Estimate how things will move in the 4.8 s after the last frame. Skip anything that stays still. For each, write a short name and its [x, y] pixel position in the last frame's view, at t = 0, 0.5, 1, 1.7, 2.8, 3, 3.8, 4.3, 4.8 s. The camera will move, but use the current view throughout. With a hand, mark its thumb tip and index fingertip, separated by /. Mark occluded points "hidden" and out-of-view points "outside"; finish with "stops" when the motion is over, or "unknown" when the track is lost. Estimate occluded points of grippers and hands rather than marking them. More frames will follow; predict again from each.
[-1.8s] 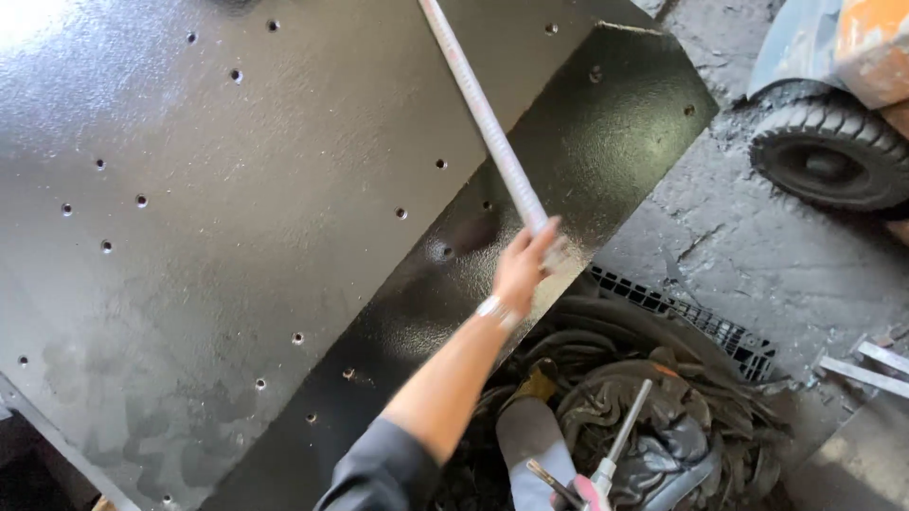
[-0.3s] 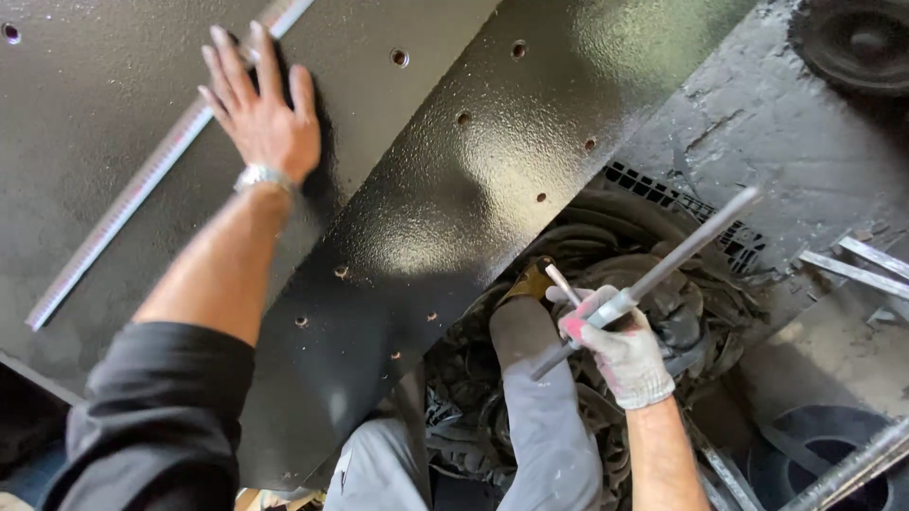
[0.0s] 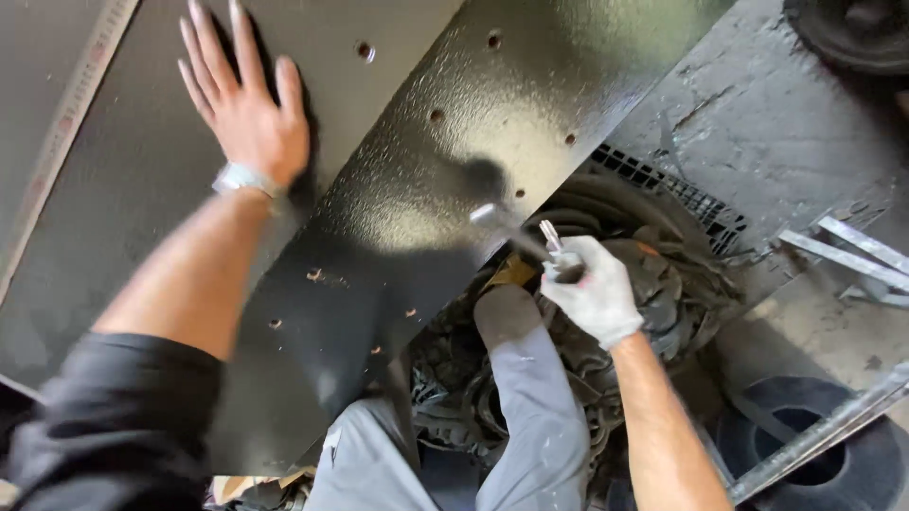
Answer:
T-handle tap wrench with tap: [560, 261] [538, 254] [537, 258] [563, 248] [565, 237] [565, 241] [563, 243] [544, 234] [543, 254]
left hand: [286, 60]/[238, 5] [284, 100]/[224, 36] [275, 113]/[220, 51] [285, 107]/[227, 52] [284, 114]/[223, 57] [285, 120]/[225, 61] [285, 108]/[225, 58] [282, 111]/[222, 59] [274, 118]/[216, 57]
right hand: [542, 280]/[549, 252] [533, 274]/[536, 255] [527, 275]/[535, 256] [560, 223]/[550, 233] [557, 242]/[600, 227] [557, 243]/[616, 212] [546, 229]/[529, 212] [534, 254]/[537, 221] [536, 226]/[536, 237]

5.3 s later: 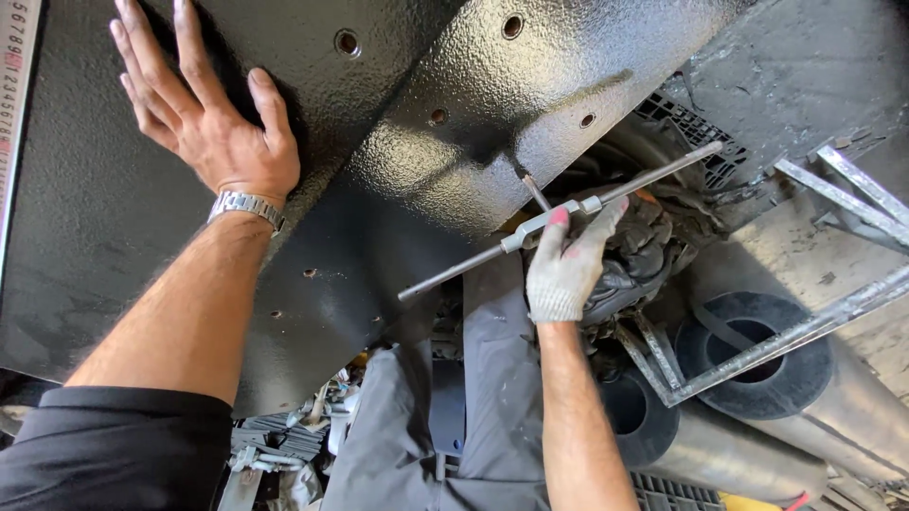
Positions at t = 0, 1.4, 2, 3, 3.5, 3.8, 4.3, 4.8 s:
T-handle tap wrench with tap: [551, 221] [563, 223] [570, 221] hidden hidden hidden [561, 213] [590, 197]
left hand: [252, 82]/[173, 5] [259, 63]/outside [259, 81]/[187, 3] [356, 51]/outside outside outside [331, 105]/[260, 46] [294, 61]/outside
right hand: [562, 215]/[620, 205] [568, 228]/[553, 168] [534, 219]/[543, 213] unknown

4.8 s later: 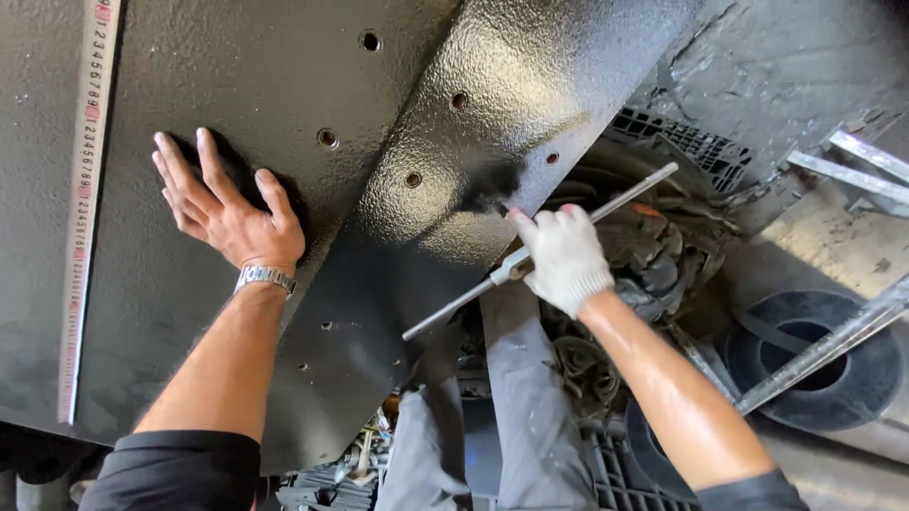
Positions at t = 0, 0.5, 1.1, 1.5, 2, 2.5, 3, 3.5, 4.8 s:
T-handle tap wrench with tap: [533, 254] [549, 258] [541, 284] [556, 216] [563, 292] [588, 208] [563, 286] [551, 281] [531, 270]
left hand: [262, 174]/[198, 130] [269, 176]/[211, 134] [279, 191]/[223, 149] [293, 196]/[241, 154] [306, 190]/[258, 147] [302, 189]/[250, 141] [297, 188]/[247, 144] [300, 185]/[249, 136] [294, 188]/[244, 144]
right hand: [533, 266]/[521, 210] [535, 254]/[562, 255] [535, 303]/[563, 319] [579, 175]/[558, 140] [619, 261]/[635, 280] [596, 159]/[585, 131] [618, 222]/[637, 260] [508, 244]/[481, 248] [511, 273]/[509, 241]

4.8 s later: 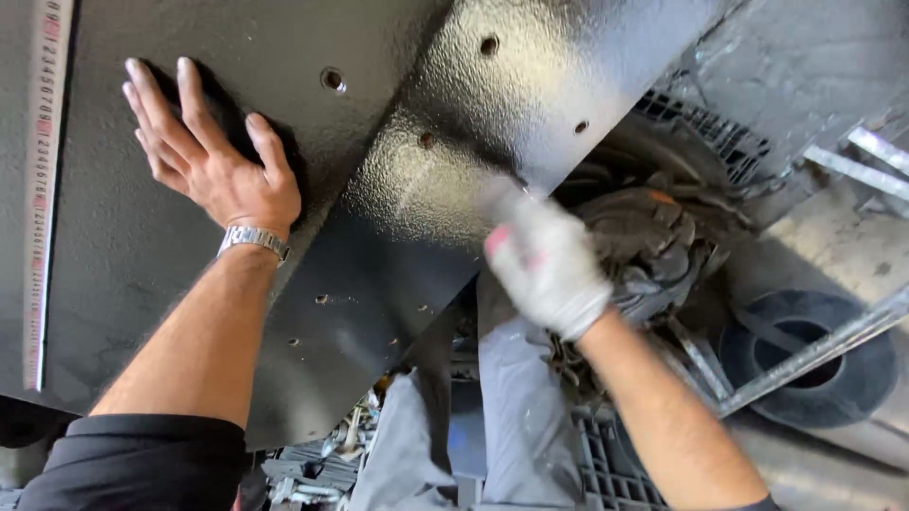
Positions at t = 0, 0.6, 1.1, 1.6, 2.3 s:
T-handle tap wrench with tap: [533, 227] [540, 230] [557, 233] [561, 224] [510, 291]
left hand: [254, 129]/[183, 73] [255, 131]/[185, 76] [259, 136]/[191, 79] [249, 133]/[176, 78] [259, 152]/[186, 96]
right hand: [510, 230]/[508, 192] [521, 231]/[518, 209] [596, 230]/[519, 223] [541, 227]/[549, 213] [490, 302]/[497, 275]

